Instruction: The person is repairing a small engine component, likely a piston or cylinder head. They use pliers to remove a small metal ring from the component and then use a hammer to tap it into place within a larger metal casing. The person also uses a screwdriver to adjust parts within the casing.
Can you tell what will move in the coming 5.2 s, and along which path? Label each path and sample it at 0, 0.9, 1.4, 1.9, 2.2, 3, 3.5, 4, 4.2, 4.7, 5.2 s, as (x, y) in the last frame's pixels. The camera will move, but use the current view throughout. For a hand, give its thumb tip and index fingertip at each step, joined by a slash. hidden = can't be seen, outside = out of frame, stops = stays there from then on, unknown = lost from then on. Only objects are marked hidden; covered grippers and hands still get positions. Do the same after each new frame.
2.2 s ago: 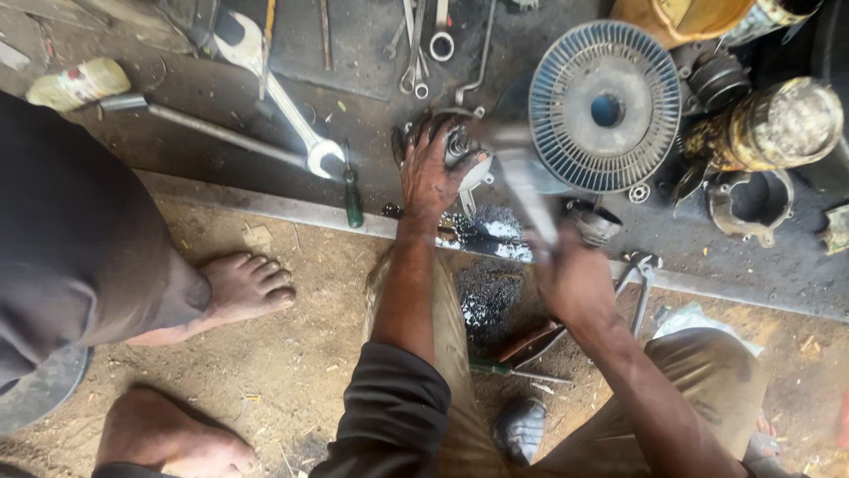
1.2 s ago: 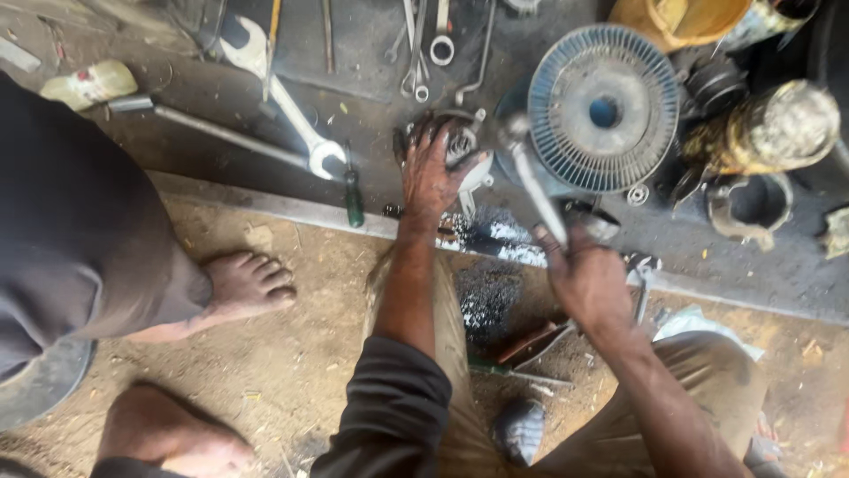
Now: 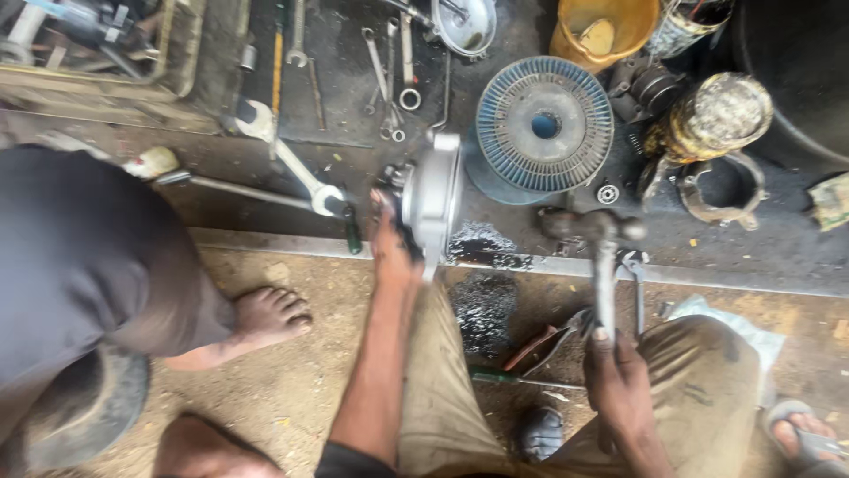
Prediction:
ball-peen hammer with metal handle: (605, 285) (621, 300) (618, 302) (610, 302) stops
round silver metal casing: (432, 199) (477, 278) (472, 288) (482, 312) (503, 296) (526, 285) (538, 292) (545, 302) (551, 312) (543, 323) (503, 270)
left hand: (388, 202)/(407, 194) (472, 289)/(505, 276) (476, 294)/(509, 282) (471, 286)/(507, 272) (474, 284)/(510, 270) (471, 281)/(513, 271) (455, 280)/(509, 270) (465, 271)/(513, 268) (477, 275)/(519, 265) (473, 274)/(496, 260) (460, 248)/(462, 222)

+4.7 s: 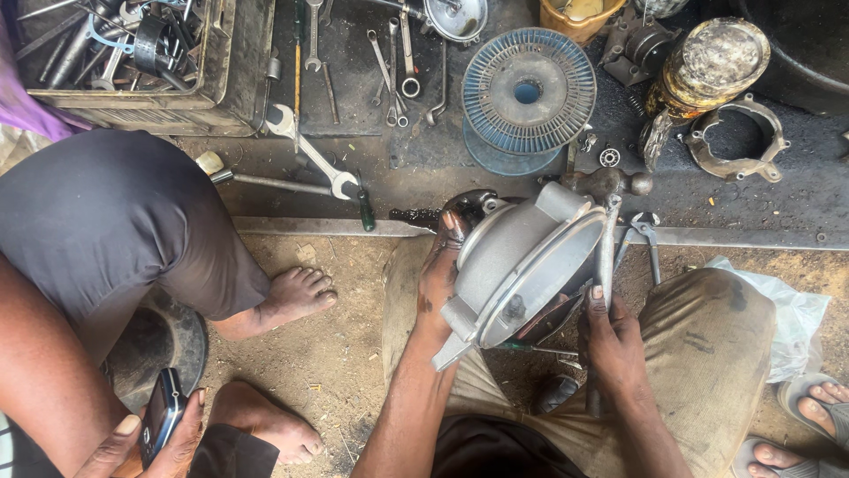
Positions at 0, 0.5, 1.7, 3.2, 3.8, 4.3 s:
ball-peen hammer with metal handle: (606, 258) (606, 259) (500, 187) (512, 142) (499, 159) (489, 180)
round silver metal casing: (523, 268) (486, 227) (442, 167) (451, 163) (448, 157) (446, 165)
left hand: (448, 225)/(479, 218) (441, 208)/(447, 189) (477, 183)/(429, 144) (480, 173)/(433, 142) stops
right hand: (593, 303)/(582, 308) (594, 304)/(586, 307) (512, 219)/(532, 228) (514, 181)/(534, 187) (500, 191)/(513, 193) (498, 200)/(524, 198)

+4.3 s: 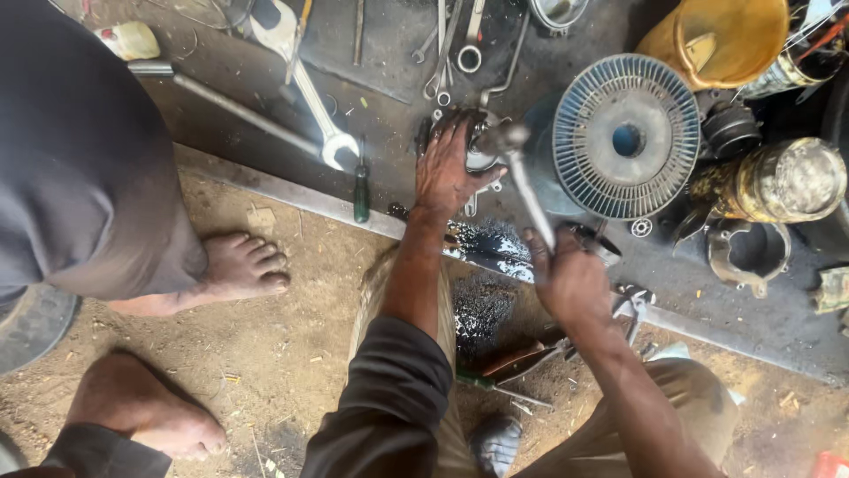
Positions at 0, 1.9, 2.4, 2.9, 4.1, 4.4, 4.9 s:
round silver metal casing: (472, 149) (556, 347) (575, 312) outside outside outside outside
left hand: (508, 177)/(464, 109) (489, 345)/(534, 332) (477, 338)/(512, 334) outside outside/(80, 422) outside/(81, 446) outside

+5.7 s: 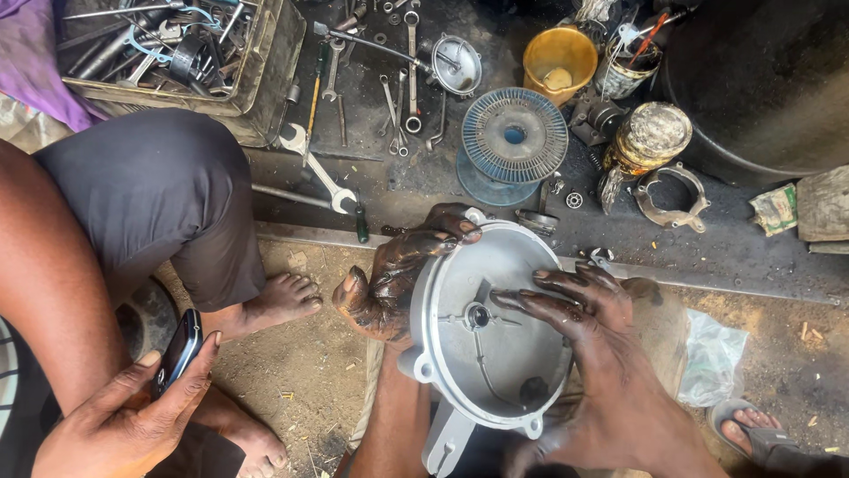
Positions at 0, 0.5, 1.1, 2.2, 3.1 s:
round silver metal casing: (491, 324) (493, 312) (498, 311) (486, 316) (573, 244)
left hand: (140, 375)/(178, 357) (136, 369)/(175, 358) (138, 364)/(191, 347) (146, 368)/(187, 352) (539, 265)/(511, 190)
right hand: (513, 447)/(528, 300) (519, 335)/(522, 259) (516, 327)/(516, 253) (644, 264)/(676, 231) (577, 314)/(636, 241)

